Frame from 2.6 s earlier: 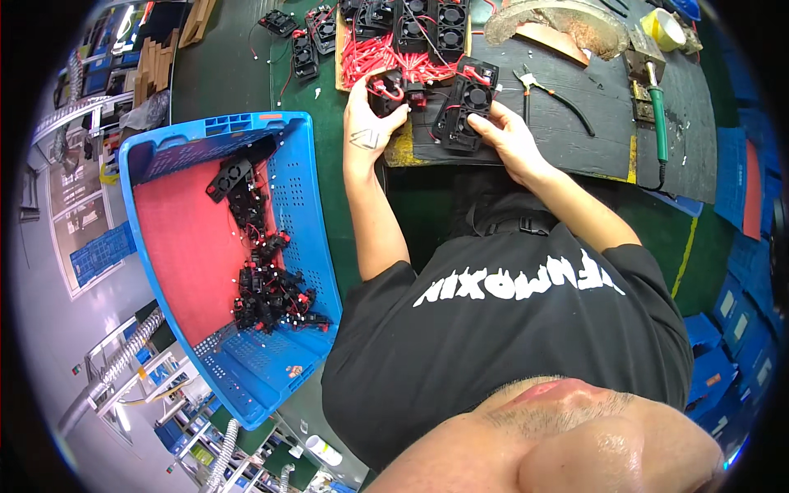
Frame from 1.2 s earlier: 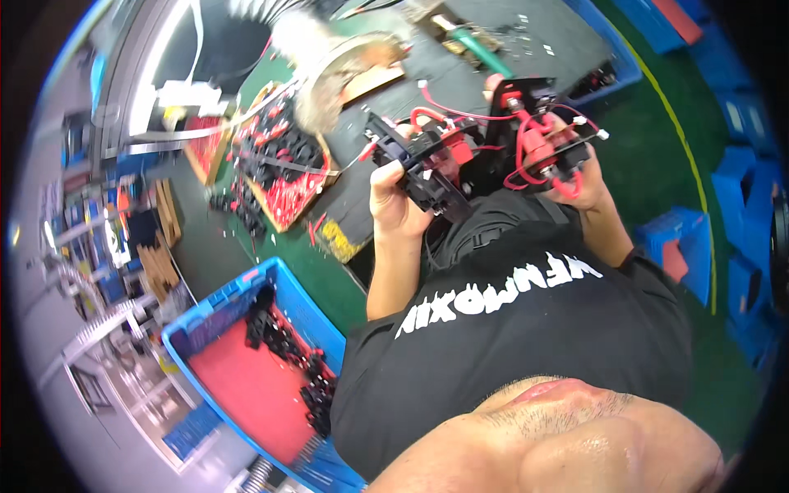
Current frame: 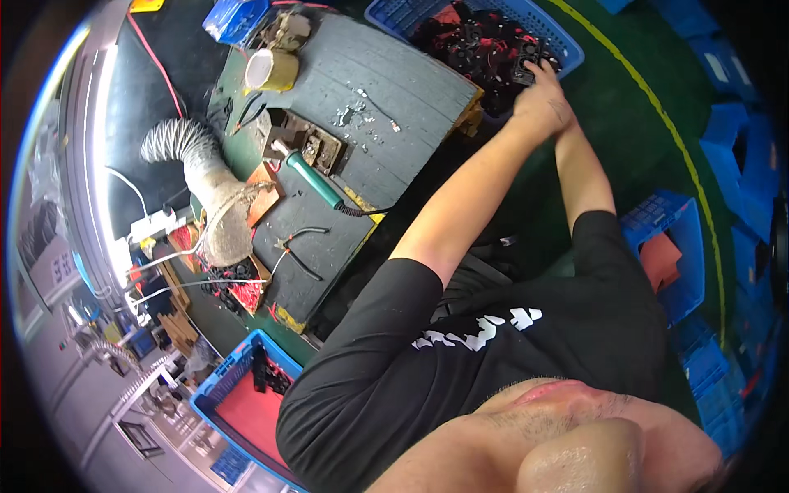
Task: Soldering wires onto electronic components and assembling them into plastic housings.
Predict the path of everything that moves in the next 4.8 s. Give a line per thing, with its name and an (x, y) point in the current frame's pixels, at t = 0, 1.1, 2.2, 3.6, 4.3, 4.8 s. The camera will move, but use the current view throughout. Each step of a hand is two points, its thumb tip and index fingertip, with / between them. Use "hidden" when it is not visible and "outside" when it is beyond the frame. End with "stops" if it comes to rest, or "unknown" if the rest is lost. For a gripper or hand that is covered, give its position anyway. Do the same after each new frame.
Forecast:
silver solder wire: hidden (265, 274) (249, 267) hidden hidden hidden
left hand: (557, 100)/(546, 86) (224, 300)/(223, 291) (220, 272)/(216, 264) (224, 241)/(212, 248) (226, 251)/(199, 245) (224, 266)/(201, 252)
right hand: (524, 67)/(526, 54) (468, 184)/(430, 174) (267, 310)/(248, 308) (227, 252)/(218, 219) (217, 255)/(213, 225) (222, 258)/(215, 222)

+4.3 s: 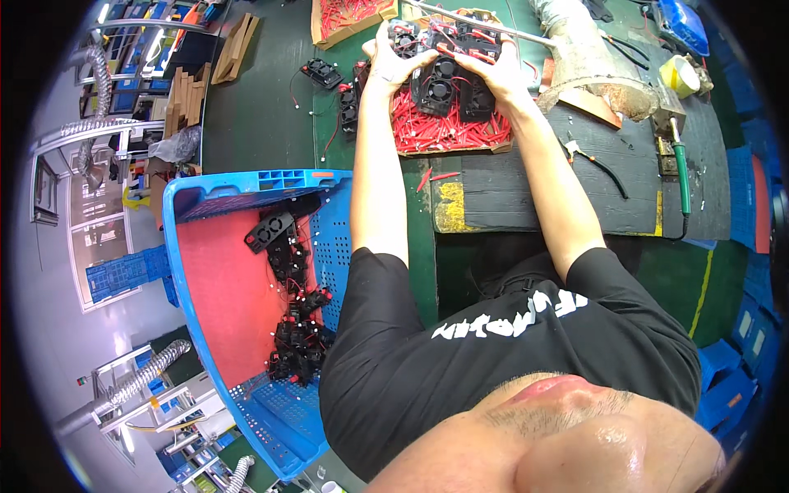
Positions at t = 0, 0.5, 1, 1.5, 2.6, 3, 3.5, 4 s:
large bunch of black fan modules: (444, 68) (438, 71) (426, 74) (362, 112) (705, 302) (688, 246) (669, 195) hidden
left hand: (442, 63)/(392, 24) (428, 71)/(384, 30) (431, 84)/(389, 27) (389, 149)/(304, 74) (696, 336)/(738, 297) (697, 277)/(713, 232) (667, 281)/(672, 265) (642, 313)/(647, 289)
right hand: (456, 55)/(478, 32) (451, 64)/(471, 32) (433, 75)/(454, 33) (380, 150)/(412, 60) (706, 341)/(722, 318) (692, 265)/(698, 252) (680, 202)/(684, 196) (657, 280)/(657, 274)

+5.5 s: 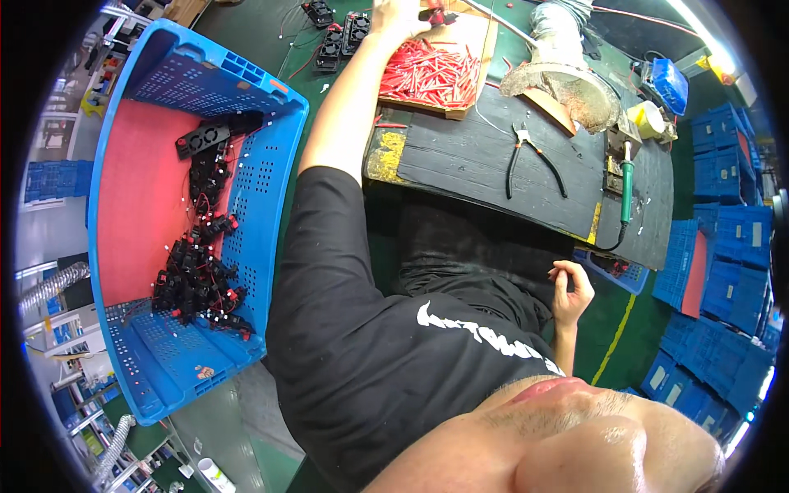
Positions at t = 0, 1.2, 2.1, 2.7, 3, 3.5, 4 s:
small bunch of black fan modules: (434, 15) (436, 8) (327, 28) (388, 77) (564, 212) (600, 328) (607, 275)
left hand: (429, 27)/outside (417, 3)/(415, 1) (340, 44)/(333, 42) (388, 91)/(397, 68) (576, 246)/(590, 220) (583, 348)/(606, 312) (596, 321)/(624, 290)

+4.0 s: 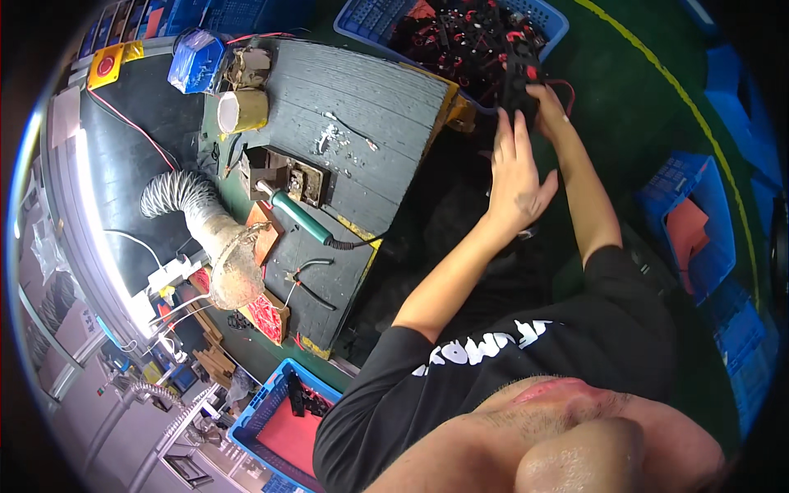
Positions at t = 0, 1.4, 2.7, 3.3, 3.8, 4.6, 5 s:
black dual-fan housing with red switch: hidden hidden hidden hidden (359, 461) (334, 414) (321, 420)
left hand: (545, 179)/(506, 119) (384, 349)/(382, 345) (362, 416)/(351, 420) (375, 431)/(353, 439) (362, 457)/(354, 470) (330, 419)/(329, 417) (318, 424)/(314, 431)
right hand: (519, 86)/(507, 78) (452, 218)/(436, 211) (483, 152)/(478, 136) (467, 237)/(458, 216) (371, 320)/(356, 313) (360, 323)/(346, 317) (358, 329)/(343, 327)

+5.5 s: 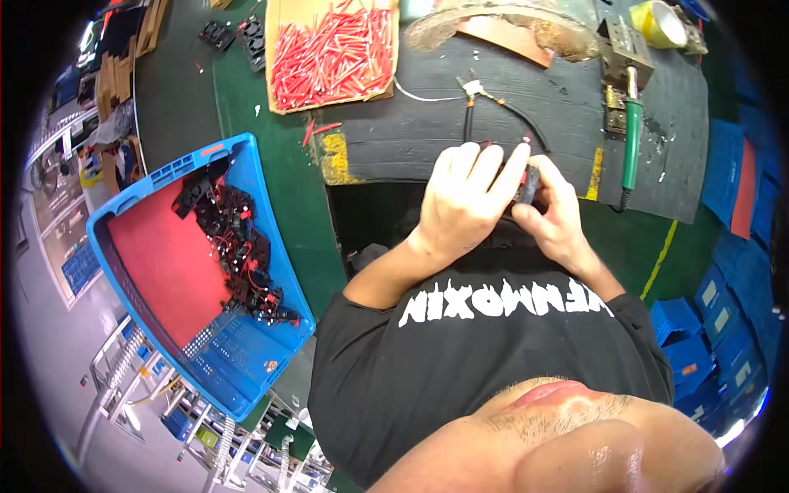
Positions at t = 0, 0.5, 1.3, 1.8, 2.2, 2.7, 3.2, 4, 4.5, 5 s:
black dual-fan housing with red switch: (525, 185) (511, 157) (515, 141) (533, 128) (529, 102) (510, 68) (490, 73) stops
green-handled soldering iron: (632, 133) (632, 133) (632, 133) (632, 133) (632, 133) (632, 133) (632, 133) (651, 144) (653, 208) (625, 185)
silver solder wire: (417, 97) (417, 97) (417, 97) (417, 97) (417, 97) (417, 97) (444, 97) (386, 101) (415, 77) (417, 75)
left hand: (504, 186)/(520, 147) (480, 175)/(501, 103) (496, 163)/(518, 110) (504, 155)/(535, 104) (503, 120)/(522, 75) (486, 85)/(501, 48) (437, 106)/(448, 83) (469, 134)/(469, 126) (484, 109)/(492, 102) (488, 107)/(494, 101)
right hand: (507, 208)/(511, 157) (549, 170)/(534, 131) (551, 157)/(541, 115) (562, 142)/(552, 106) (553, 118)/(551, 82) (529, 90)/(544, 63) (617, 165)/(618, 150) (652, 185)/(659, 150) (675, 260)/(675, 227) (660, 228)/(645, 190)

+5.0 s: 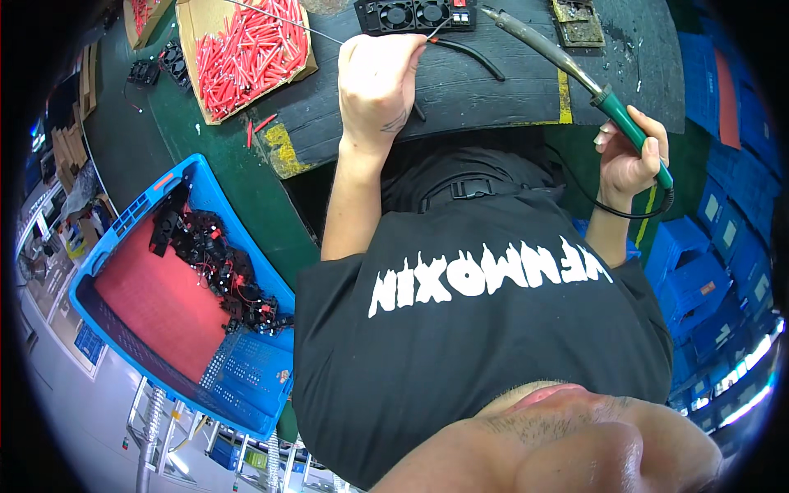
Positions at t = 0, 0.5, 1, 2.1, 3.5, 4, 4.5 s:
green-handled soldering iron: (602, 99) (588, 85) (583, 83) (576, 79) (584, 83) (583, 82) (593, 81)
silver solder wire: (330, 38) (332, 35) (329, 34) (327, 49) (343, 29) (338, 41) (232, 133)
left hand: (421, 48)/(424, 40) (417, 48)/(420, 40) (414, 43)/(415, 35) (415, 54)/(418, 48) (432, 40)/(434, 32) (428, 48)/(431, 41) (300, 116)/(295, 113)
right hand: (653, 142)/(627, 103) (642, 120)/(612, 88) (637, 116)/(608, 86) (632, 106)/(602, 81) (639, 113)/(607, 85) (638, 110)/(606, 84) (649, 113)/(618, 84)

